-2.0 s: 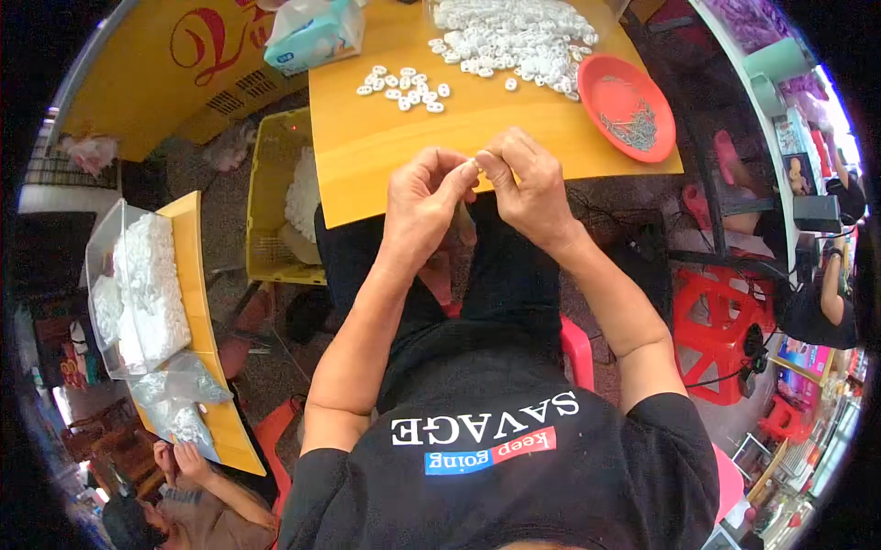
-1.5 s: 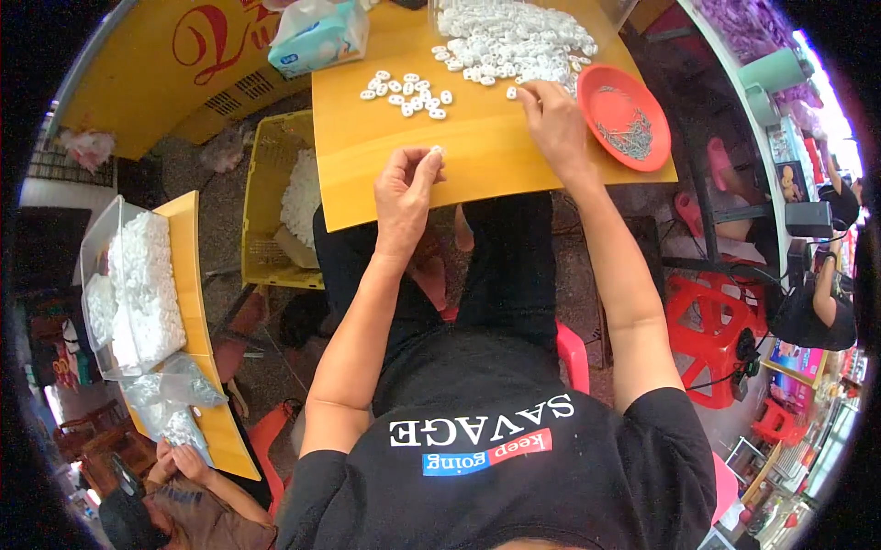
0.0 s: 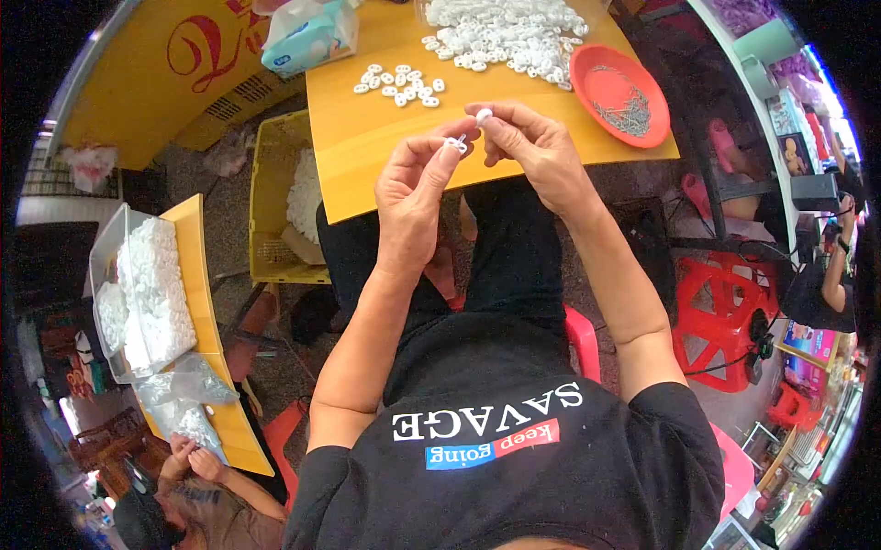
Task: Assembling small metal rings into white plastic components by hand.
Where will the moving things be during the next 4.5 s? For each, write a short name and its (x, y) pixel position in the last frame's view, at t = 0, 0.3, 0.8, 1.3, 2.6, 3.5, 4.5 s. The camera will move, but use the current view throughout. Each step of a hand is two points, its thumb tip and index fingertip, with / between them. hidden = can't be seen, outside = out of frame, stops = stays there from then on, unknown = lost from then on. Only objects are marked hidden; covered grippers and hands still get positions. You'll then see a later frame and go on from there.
white oval plastic piece: (456, 143) (464, 144) (476, 143) (474, 143) (468, 147) (443, 165) hidden
white oval plastic piece: (483, 115) (485, 129) (490, 131) (492, 129) (476, 142) (447, 157) hidden
left hand: (451, 150)/(457, 144) (460, 147)/(463, 144) (473, 144)/(472, 146) (474, 143)/(473, 147) (468, 150)/(469, 154) (440, 164)/(461, 148) (354, 147)/(342, 128)
right hand: (489, 126)/(471, 108) (499, 129)/(483, 112) (506, 133)/(492, 120) (507, 131)/(493, 119) (488, 147)/(478, 137) (463, 158)/(464, 108) (478, 73)/(478, 63)

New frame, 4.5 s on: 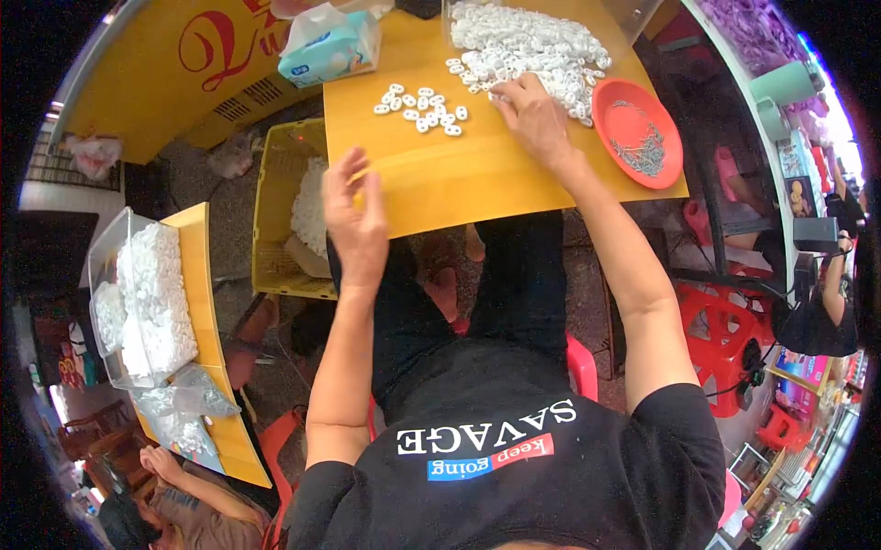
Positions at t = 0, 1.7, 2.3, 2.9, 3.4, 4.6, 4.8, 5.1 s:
white oval plastic piece: hidden (495, 190) (456, 169) (457, 171) (479, 175) (489, 188) stops
small metal spring: hidden hidden hidden (637, 111) hidden (499, 189) stops
left hand: (374, 171)/(362, 149) (487, 198)/(490, 187) (454, 173)/(455, 166) (453, 176)/(456, 169) (476, 181)/(480, 176) (486, 201)/(487, 192) stops
right hand: (502, 99)/(502, 89) (503, 184)/(496, 198) (645, 131)/(646, 125) (643, 119)/(641, 115) (570, 147)/(559, 140) (512, 181)/(502, 184) (510, 187)/(501, 188) (517, 181)/(505, 185)

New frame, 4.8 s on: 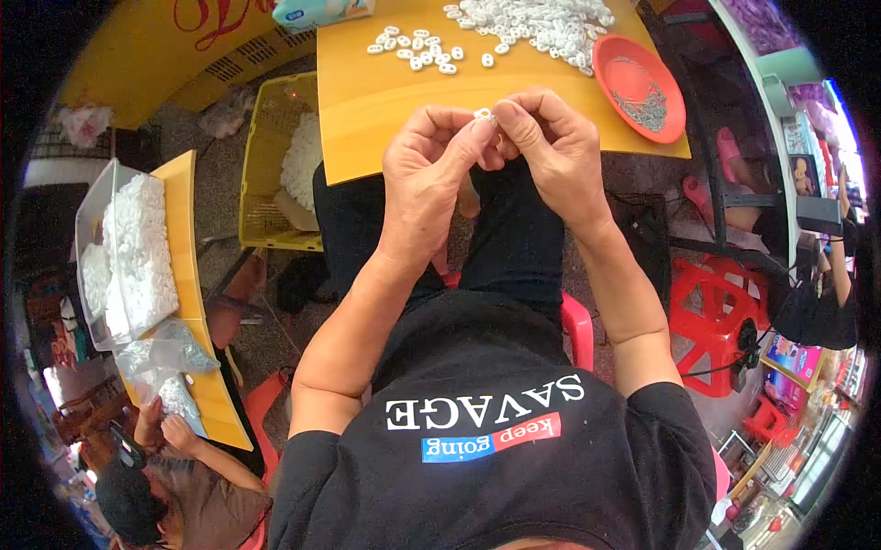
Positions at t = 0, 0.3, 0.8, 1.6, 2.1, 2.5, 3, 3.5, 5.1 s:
white oval plastic piece: (483, 114) (486, 111) (486, 111) (487, 116) (480, 113) (473, 112) (478, 109) (439, 104) (451, 114)
white oval plastic piece: (487, 59) (487, 59) (487, 59) (487, 59) (487, 59) (487, 59) (487, 59) (487, 59) (473, 104)
left hand: (483, 124)/(480, 122) (485, 120)/(482, 121) (485, 120)/(479, 119) (485, 127)/(481, 123) (482, 117)/(477, 119) (473, 118)/(473, 122) (476, 113)/(476, 118) (439, 108)/(439, 111) (452, 118)/(451, 122)
right hand: (504, 109)/(495, 114) (513, 103)/(500, 111) (511, 102)/(501, 112) (507, 105)/(497, 116) (496, 103)/(491, 117) (489, 106)/(500, 108) (492, 102)/(504, 107) (486, 81)/(485, 79) (484, 109)/(471, 90)

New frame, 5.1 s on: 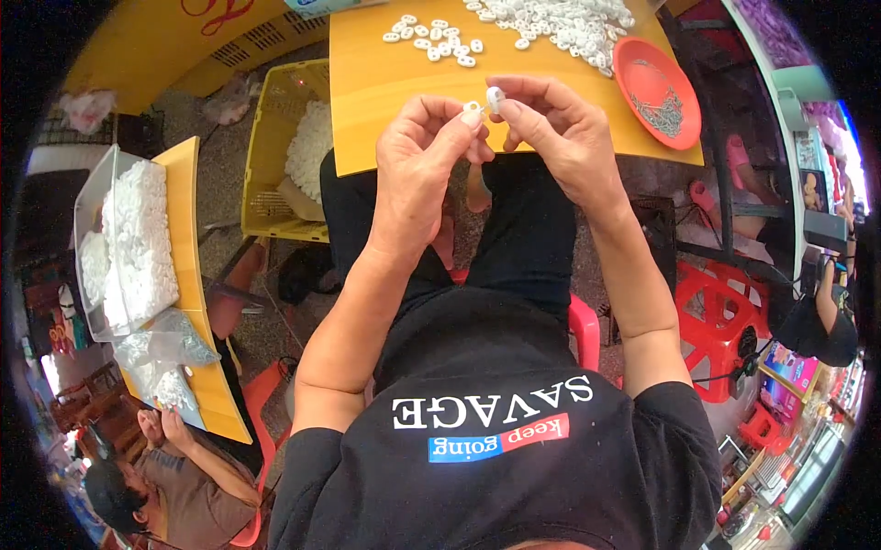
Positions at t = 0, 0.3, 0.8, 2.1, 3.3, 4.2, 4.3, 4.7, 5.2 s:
white oval plastic piece: (496, 99) (492, 107) (479, 108) hidden hidden hidden hidden hidden hidden
white oval plastic piece: hidden hidden hidden hidden hidden (475, 109) (483, 113) (481, 114) (452, 104)
left hand: (473, 113)/(471, 117) (475, 118)/(470, 121) (467, 121)/(467, 118) (295, 129)/(272, 115) (451, 106)/(453, 80) (472, 119)/(473, 111) (475, 119)/(479, 113) (473, 109)/(477, 105) (448, 104)/(449, 99)
right hand: (507, 105)/(493, 85) (503, 111)/(492, 93) (494, 114)/(478, 95) (530, 45)/(532, 35) (513, 56)/(514, 51) (494, 110)/(486, 108) (501, 117)/(493, 114) (590, 102)/(585, 99) (670, 91)/(669, 87)

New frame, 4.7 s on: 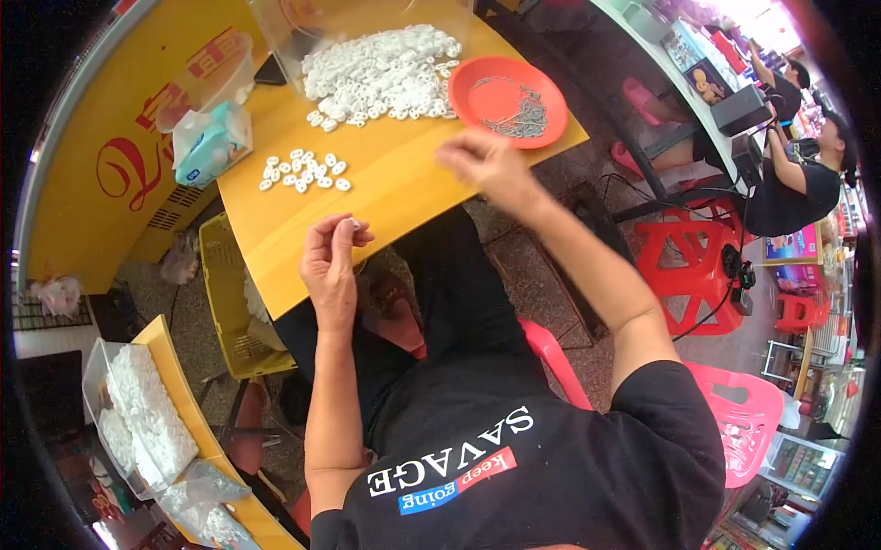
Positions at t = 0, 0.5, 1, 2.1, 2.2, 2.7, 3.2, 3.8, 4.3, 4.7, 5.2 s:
white oval plastic piece: (354, 223) (333, 222) (333, 223) (340, 238) (341, 238) (340, 239) (359, 237) (326, 237) (320, 236) (327, 229) (330, 232)
white oval plastic piece: (343, 184) (343, 184) (343, 184) (343, 184) (343, 184) (343, 184) (343, 184) (343, 184) (341, 189) (338, 213) (341, 224)
small metal spring: hidden hidden (506, 86) (350, 234) (350, 234) hidden hidden hidden hidden hidden hidden
left hand: (345, 223)/(349, 216) (328, 225)/(330, 218) (330, 224)/(331, 220) (342, 246)/(342, 240) (343, 246)/(342, 241) (341, 246)/(344, 245) (358, 242)/(365, 243) (326, 242)/(331, 242) (318, 240)/(324, 238) (325, 236)/(330, 232) (327, 239)/(332, 232)
right hand: (443, 156)/(440, 154) (528, 88)/(525, 84) (510, 88)/(513, 83) (358, 221)/(350, 227) (357, 221)/(351, 228) (349, 228)/(351, 231) (368, 225)/(376, 221) (349, 181)/(362, 187) (345, 189)/(348, 181) (350, 202)/(334, 199) (353, 221)/(342, 206)

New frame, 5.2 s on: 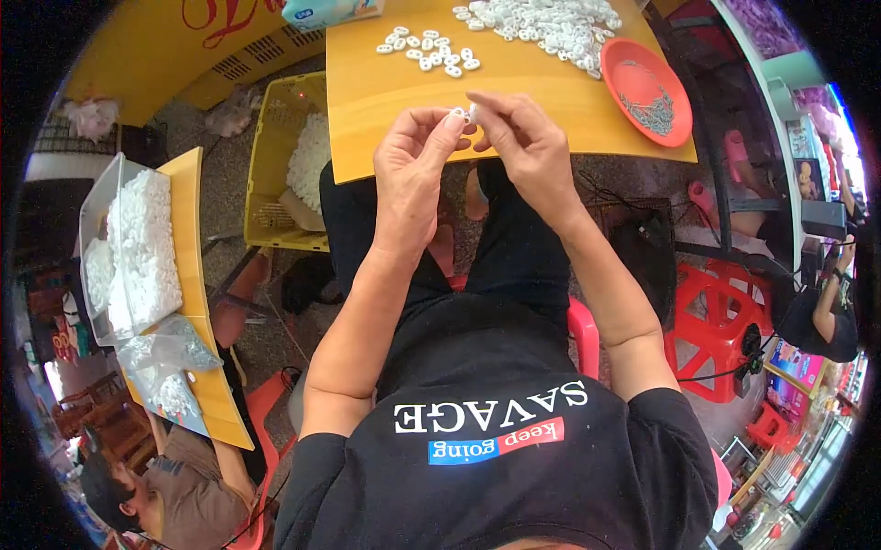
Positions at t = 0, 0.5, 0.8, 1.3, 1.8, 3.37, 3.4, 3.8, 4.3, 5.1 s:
white oval plastic piece: (458, 113) (461, 116) (469, 115) (467, 116) (464, 119) (468, 119) (468, 118) (462, 128) (442, 137) hidden
white oval plastic piece: (472, 111) (497, 111) (493, 106) (494, 108) (496, 109) (486, 115) (484, 115) (480, 118) (454, 127) hidden
left hand: (454, 118)/(458, 114) (457, 122)/(459, 120) (467, 119)/(467, 121) (466, 121)/(465, 121) (464, 121)/(460, 126) (467, 122)/(468, 126) (466, 123)/(467, 126) (448, 127)/(466, 112) (434, 136)/(463, 129) (298, 129)/(283, 116)
right hand: (483, 115)/(476, 97) (504, 115)/(502, 112) (505, 109)/(497, 105) (504, 112)/(499, 105) (505, 114)/(497, 104) (493, 122)/(486, 110) (492, 122)/(485, 111) (489, 125)/(486, 99) (464, 141)/(473, 97) (518, 34)/(513, 28)

